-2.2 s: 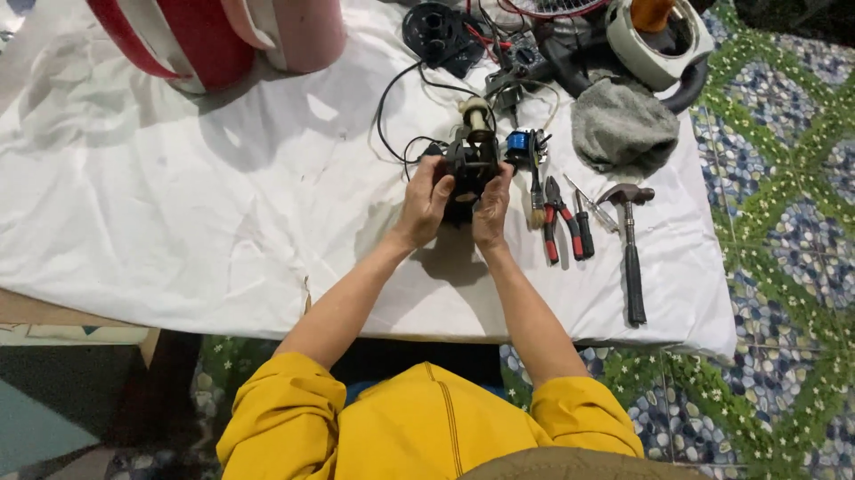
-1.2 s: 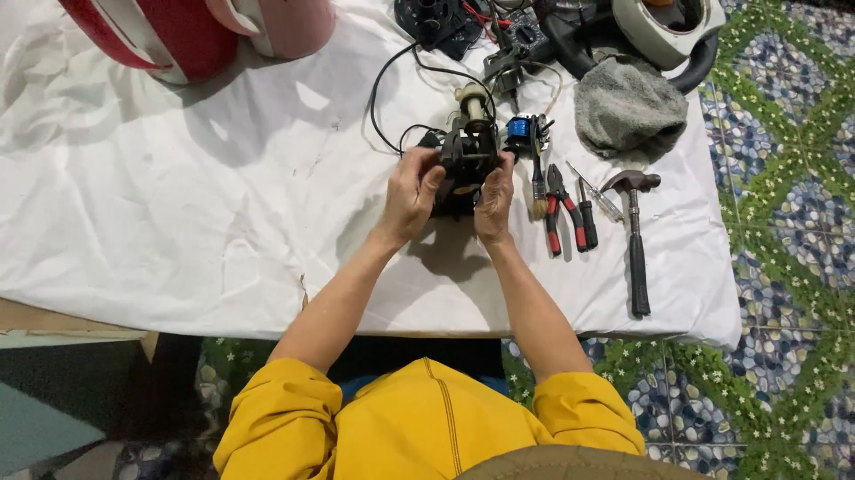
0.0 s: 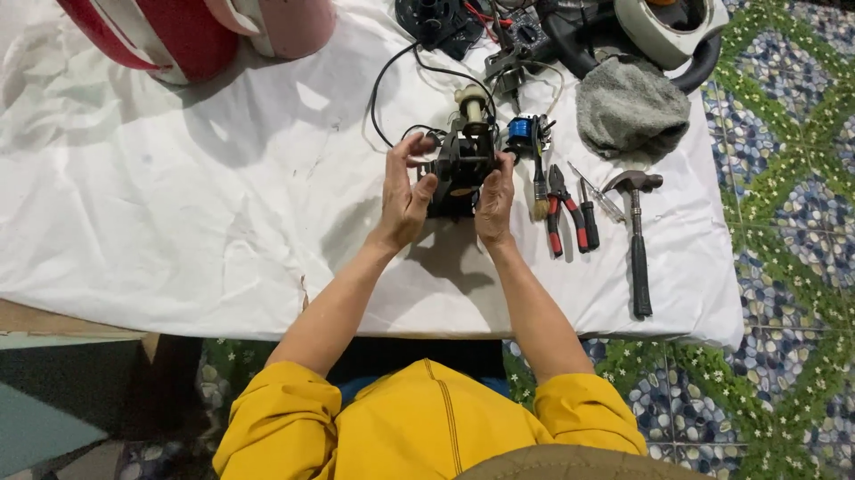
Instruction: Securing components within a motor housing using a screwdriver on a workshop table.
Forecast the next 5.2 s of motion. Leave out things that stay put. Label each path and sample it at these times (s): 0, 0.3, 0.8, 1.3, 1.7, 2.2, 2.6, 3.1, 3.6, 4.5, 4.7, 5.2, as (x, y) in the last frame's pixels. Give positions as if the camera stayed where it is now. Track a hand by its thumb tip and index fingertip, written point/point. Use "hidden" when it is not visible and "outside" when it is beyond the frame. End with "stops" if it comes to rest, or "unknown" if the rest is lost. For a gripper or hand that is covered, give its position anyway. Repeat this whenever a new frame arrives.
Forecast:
left hand: (434, 178)/(422, 134) (435, 179)/(423, 138) (431, 174)/(427, 144) (446, 173)/(440, 156) (451, 178)/(439, 143) (455, 181)/(437, 140) (433, 164)/(432, 147) (439, 167)/(431, 150) (441, 171)/(430, 143) (443, 171)/(435, 153) (452, 184)/(439, 150) (437, 166)/(432, 150)

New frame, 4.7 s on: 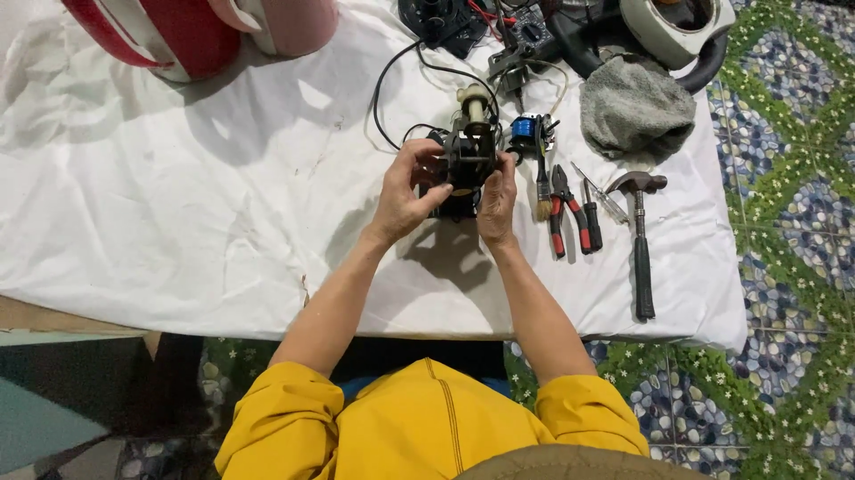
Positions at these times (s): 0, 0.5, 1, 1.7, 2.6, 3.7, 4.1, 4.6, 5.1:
left hand: (455, 183)/(442, 149) (440, 166)/(435, 149) (435, 163)/(436, 152) (450, 184)/(437, 150) (456, 183)/(442, 149) (446, 163)/(437, 179) (446, 161)/(438, 176) (423, 162)/(428, 158) (443, 173)/(432, 144)

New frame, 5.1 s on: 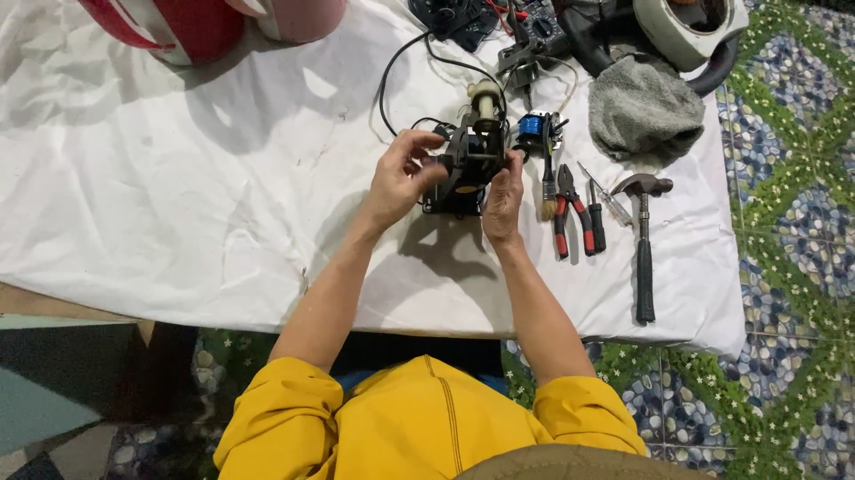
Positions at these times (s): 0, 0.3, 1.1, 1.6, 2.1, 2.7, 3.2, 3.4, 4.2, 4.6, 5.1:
left hand: (451, 169)/(441, 139) (454, 174)/(444, 160) (445, 161)/(440, 173) (448, 167)/(442, 170) (455, 179)/(449, 156) (459, 181)/(447, 135) (440, 158)/(439, 136) (450, 165)/(447, 170) (438, 156)/(441, 149) (445, 160)/(440, 145) (441, 159)/(436, 153)

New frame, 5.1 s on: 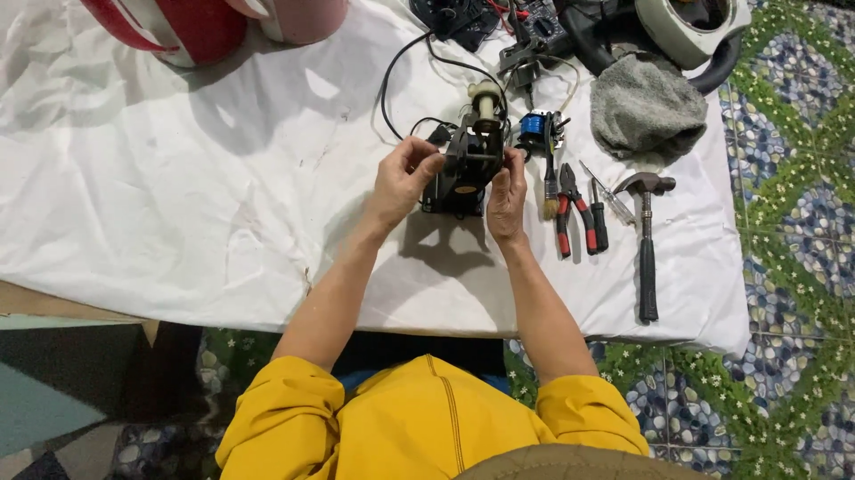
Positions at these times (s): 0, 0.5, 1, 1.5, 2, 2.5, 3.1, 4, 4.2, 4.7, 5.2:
left hand: (442, 159)/(437, 153) (443, 161)/(444, 163) (453, 168)/(446, 167) (457, 174)/(452, 159) (459, 180)/(452, 155) (458, 169)/(455, 162) (455, 166)/(453, 164) (455, 163)/(454, 166) (456, 164)/(455, 164) (456, 151)/(457, 151) (459, 151)/(458, 160)
right hand: (510, 170)/(489, 156) (510, 170)/(489, 155) (511, 169)/(489, 153) (510, 169)/(489, 153) (512, 169)/(489, 153) (508, 170)/(489, 156) (510, 170)/(489, 153) (501, 160)/(490, 147) (498, 159)/(485, 154) (508, 162)/(498, 160) (511, 153)/(491, 163)

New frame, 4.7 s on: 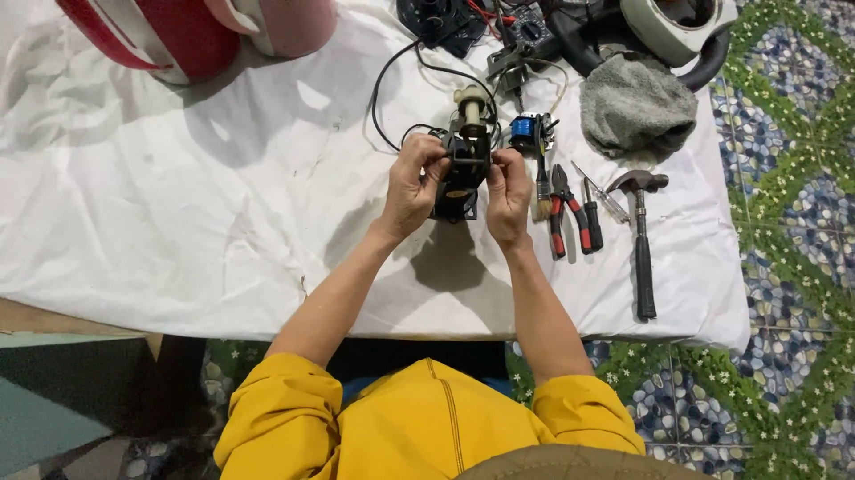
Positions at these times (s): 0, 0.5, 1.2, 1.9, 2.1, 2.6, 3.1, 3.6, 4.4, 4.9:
black and red screwdriver: (592, 220) (592, 220) (592, 220) (592, 220) (592, 220) (592, 220) (592, 220) (592, 220) (593, 215) (613, 207)
left hand: (445, 155)/(446, 155) (447, 154)/(447, 164) (446, 152)/(447, 166) (446, 155)/(447, 166) (447, 154)/(446, 165) (440, 153)/(444, 157) (424, 152)/(424, 151) (423, 153)/(423, 154) (426, 160)/(422, 158) (429, 165)/(423, 158)
right hand: (497, 164)/(487, 162) (500, 155)/(481, 165) (497, 158)/(482, 164) (500, 156)/(486, 170) (500, 153)/(486, 176) (511, 150)/(491, 169) (560, 192)/(568, 193) (523, 173)/(545, 169) (603, 210)/(609, 210) (612, 214)/(619, 213)

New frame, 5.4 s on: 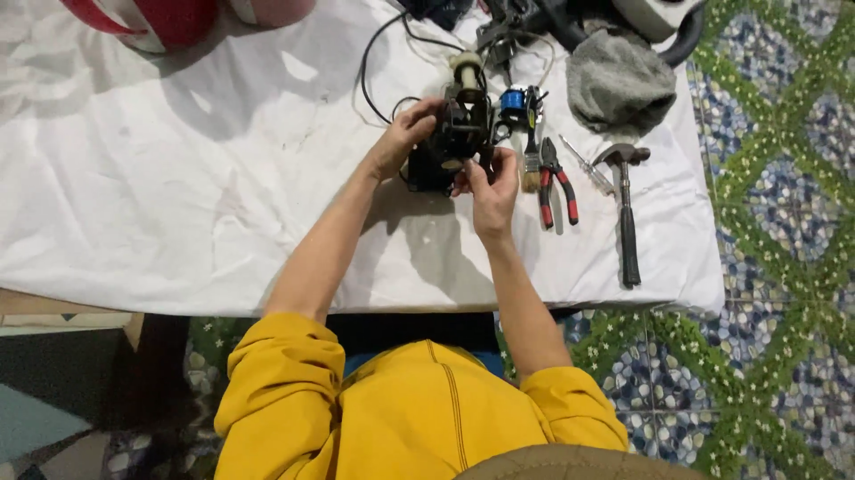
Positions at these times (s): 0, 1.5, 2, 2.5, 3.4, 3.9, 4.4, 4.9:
black motor housing with cream spool: (454, 133) (447, 134) (445, 138) (450, 103) (452, 106) (452, 119) (452, 122) (453, 129)
black and red screwdriver: (486, 160) (480, 190) (474, 195) (487, 125) (461, 130) (472, 154) (469, 154) (475, 170)
left hand: (439, 118)/(452, 103) (455, 150)/(436, 113) (459, 167)/(437, 120) (459, 138)/(434, 94) (464, 139)/(436, 98) (465, 148)/(436, 104) (466, 150)/(437, 107) (466, 157)/(431, 116)
right hand: (470, 159)/(484, 160) (482, 204)/(487, 186) (476, 210)/(484, 196) (488, 136)/(490, 126) (473, 150)/(473, 142) (476, 171)/(491, 160) (483, 167)/(492, 165) (499, 171)/(500, 171)

